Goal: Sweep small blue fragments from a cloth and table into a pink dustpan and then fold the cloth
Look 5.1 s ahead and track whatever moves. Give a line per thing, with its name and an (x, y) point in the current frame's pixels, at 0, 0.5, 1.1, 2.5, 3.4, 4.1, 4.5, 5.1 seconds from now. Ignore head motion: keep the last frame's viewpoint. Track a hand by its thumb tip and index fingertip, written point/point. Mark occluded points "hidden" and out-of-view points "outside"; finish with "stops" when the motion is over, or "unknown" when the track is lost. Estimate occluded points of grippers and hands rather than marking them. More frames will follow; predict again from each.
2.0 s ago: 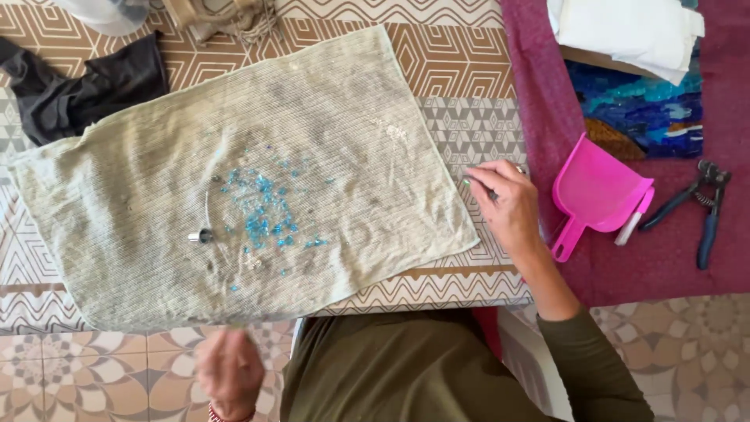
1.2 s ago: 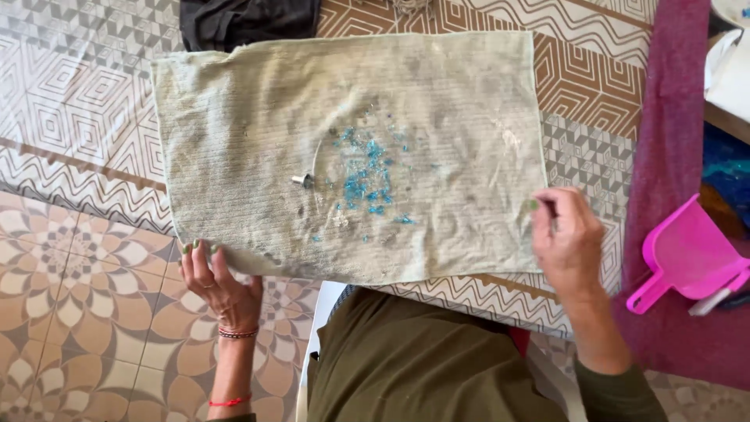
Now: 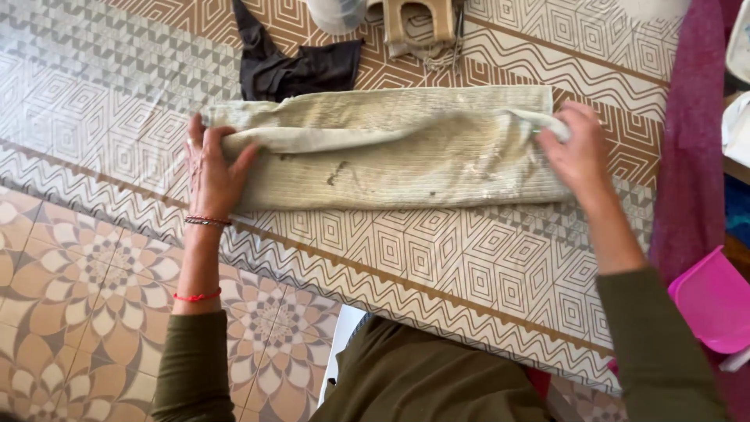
pale green towel: (381, 152) (378, 144) (491, 102) (702, 135) (636, 156) stops
pink dustpan: (715, 302) (715, 302) (715, 302) (715, 302) outside (611, 277) (562, 265) (562, 265)
small pink hand brush: (736, 359) (736, 359) (736, 359) (736, 359) (736, 359) outside (625, 96) (516, 11)
brown paper bag: (420, 26) (420, 26) (420, 26) (420, 26) (420, 26) (420, 26) (420, 26) outside
left hand: (255, 147)/(233, 134) (220, 133)/(213, 128) (379, 82)/(399, 59) (736, 268)/(730, 277) (698, 331)/(694, 322) (548, 306)/(573, 278) (425, 100)/(466, 51) (413, 31)/(438, 5)
right hand: (547, 131)/(554, 119) (538, 118)/(541, 104) (642, 86)/(634, 62) unknown

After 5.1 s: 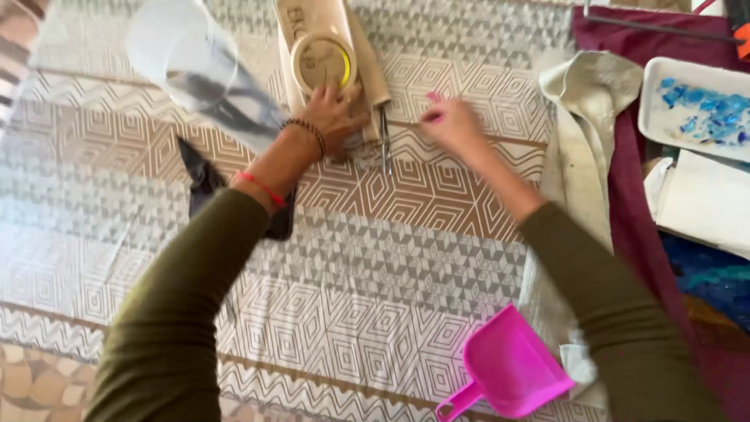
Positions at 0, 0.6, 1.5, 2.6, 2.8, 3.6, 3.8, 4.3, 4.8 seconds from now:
pink dustpan: (513, 366) (513, 366) (513, 366) (513, 366) (513, 366) (500, 364) (448, 321) (362, 248) (363, 245)
small pink hand brush: (434, 108) (397, 92) (409, 103) (492, 151) (491, 136) (508, 101) (519, 104) (469, 129) (405, 168)
brown paper bag: (332, 64) (333, 61) (344, 66) (327, 63) (322, 52) (320, 102) stops
roll of masking tape: (323, 64) (331, 54) (300, 12) (326, 76) (318, 67) (309, 78) stops
left hand: (352, 130)/(369, 104) (349, 139)/(368, 101) (344, 59)/(348, 22) (361, 131)/(370, 120) (349, 123)/(361, 105) (465, 351)/(469, 311) (418, 311)/(403, 296) (354, 278)/(343, 243) (355, 274)/(344, 240)
right hand: (422, 121)/(430, 121) (375, 111)/(400, 94) (400, 112)/(393, 100) (497, 139)/(525, 103) (496, 139)/(499, 109) (505, 97)/(517, 108) (514, 99)/(526, 109) (475, 129)/(480, 133) (411, 172)/(415, 177)

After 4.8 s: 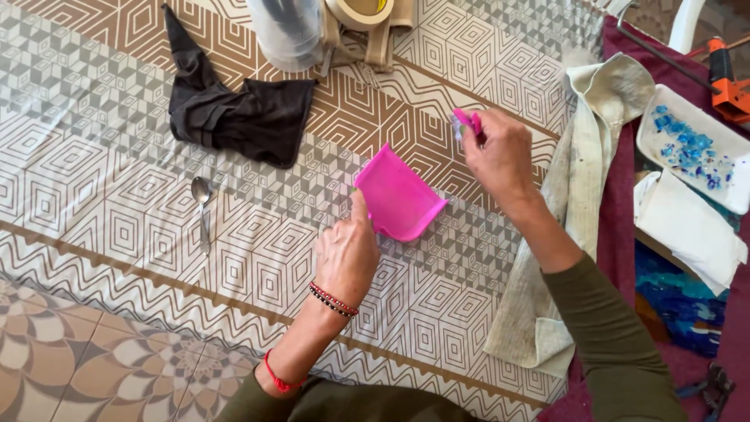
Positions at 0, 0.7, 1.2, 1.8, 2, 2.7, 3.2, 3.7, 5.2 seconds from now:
pink dustpan: (398, 197) (356, 220) (356, 220) (349, 293) (343, 293) (337, 280) (332, 259) (336, 264) (328, 388)
small pink hand brush: (465, 124) (381, 152) (361, 157) (422, 197) (361, 297) (412, 182) (346, 260) (469, 42) (364, 400)
left hand: (363, 231)/(357, 192) (325, 255)/(309, 219) (328, 259)/(313, 222) (316, 337)/(302, 295) (305, 344)/(302, 296) (312, 318)/(290, 282) (313, 298)/(291, 259) (302, 302)/(285, 271) outside/(283, 384)
right hand: (454, 133)/(456, 139) (388, 154)/(372, 150) (370, 161)/(356, 162) (430, 202)/(413, 189) (378, 293)/(367, 286) (417, 185)/(423, 197) (363, 246)/(340, 243) (473, 67)/(456, 59) (374, 403)/(364, 382)

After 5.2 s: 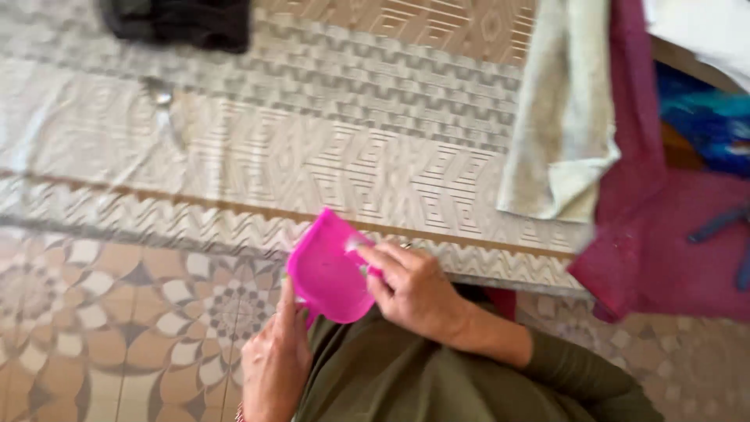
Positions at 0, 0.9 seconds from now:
pink dustpan: (333, 270) (400, 261)
small pink hand brush: (364, 258) (500, 243)
left hand: (306, 316)/(287, 275) (344, 281)/(360, 240)
right hand: (376, 260)/(360, 240) (503, 247)/(496, 233)

